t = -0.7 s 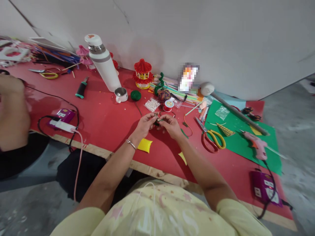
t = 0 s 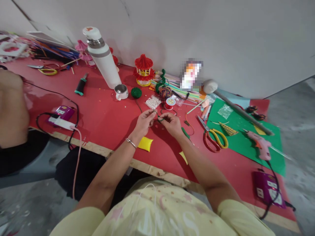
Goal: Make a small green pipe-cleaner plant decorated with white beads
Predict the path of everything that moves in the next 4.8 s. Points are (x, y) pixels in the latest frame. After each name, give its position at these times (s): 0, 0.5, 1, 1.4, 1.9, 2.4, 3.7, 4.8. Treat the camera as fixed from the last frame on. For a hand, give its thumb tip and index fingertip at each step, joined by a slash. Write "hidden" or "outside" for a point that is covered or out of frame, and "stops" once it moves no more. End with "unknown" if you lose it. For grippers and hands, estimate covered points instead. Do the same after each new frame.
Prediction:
left hand: (156, 113)/(155, 112) (162, 119)/(162, 114) (161, 118)/(160, 113) (159, 116)/(159, 114) (161, 117)/(160, 115) (160, 116)/(159, 116) (159, 118)/(160, 114) (162, 122)/(161, 119)
right hand: (159, 118)/(160, 118) (163, 115)/(164, 115) (162, 116)/(161, 116) (161, 117)/(160, 117) (164, 114)/(163, 113) (164, 115)/(163, 113) unknown

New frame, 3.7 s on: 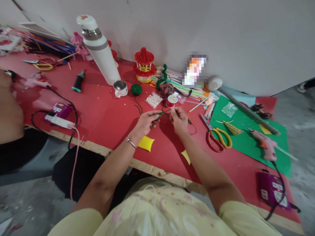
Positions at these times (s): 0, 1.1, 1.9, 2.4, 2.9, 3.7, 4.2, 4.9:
small green yarn leaf: (160, 115) (160, 122) (159, 118) (158, 117) (157, 119) (155, 126) (160, 118) (161, 113)
left hand: (161, 116)/(161, 112) (163, 120)/(163, 117) (159, 116)/(157, 114) (157, 115)/(157, 114) (159, 116)/(158, 115) (160, 122)/(160, 123) (161, 115)/(161, 114) (161, 114)/(160, 114)

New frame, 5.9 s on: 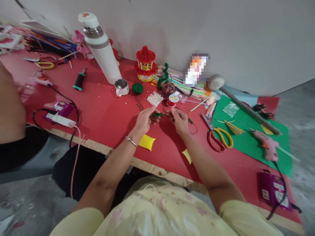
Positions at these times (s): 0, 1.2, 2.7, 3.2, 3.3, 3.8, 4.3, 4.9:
left hand: (156, 107)/(158, 113) (161, 114)/(160, 110) (163, 115)/(159, 115) (159, 112)/(155, 114) (160, 112)/(154, 115) (163, 114)/(161, 116) (158, 109)/(154, 112) (158, 112)/(155, 108)
right hand: (172, 108)/(168, 112) (175, 108)/(174, 106) (160, 117)/(161, 118) (163, 116)/(161, 117) (164, 115)/(162, 119) (162, 116)/(164, 120) (181, 112)/(179, 111) (175, 113)/(173, 113)

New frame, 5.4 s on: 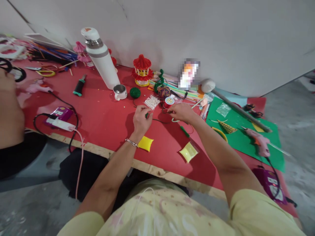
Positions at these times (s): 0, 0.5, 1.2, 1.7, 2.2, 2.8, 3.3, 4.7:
small green yarn leaf: (147, 116) (140, 114) stops
small silver heart-shaped clasp: (175, 119) (178, 120) hidden hidden (179, 114) (181, 115) (181, 115) (175, 114)
thin green yarn strand: (160, 121) (169, 114) (168, 115) (168, 115) (168, 114) (168, 113) (169, 114) (165, 117)
left hand: (151, 114)/(152, 111) (167, 125)/(167, 123) (167, 116)/(165, 113) (167, 117)/(166, 120) (166, 113)/(164, 115) (165, 112)/(161, 113) (166, 114)/(163, 116) (169, 122)/(168, 124)

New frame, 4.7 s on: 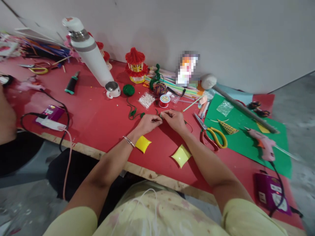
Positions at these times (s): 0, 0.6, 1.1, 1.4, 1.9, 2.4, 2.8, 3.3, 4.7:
thin green yarn strand: (159, 116) (156, 111) (158, 114) (159, 116) (156, 111) stops
left hand: (163, 122)/(162, 123) (153, 110)/(151, 112) (158, 114)/(154, 115) (161, 118)/(158, 118) (156, 114)/(154, 115) (153, 111)/(153, 112) (154, 112)/(154, 114) (154, 112)/(155, 113) (154, 113)/(156, 113)
right hand: (163, 113)/(161, 115) (159, 113)/(160, 113) (161, 101)/(163, 106) (161, 101)/(165, 105) (160, 110)/(157, 106) (159, 108)/(158, 111) (156, 112)/(155, 114) (158, 111)/(158, 110) (156, 113)/(156, 114)

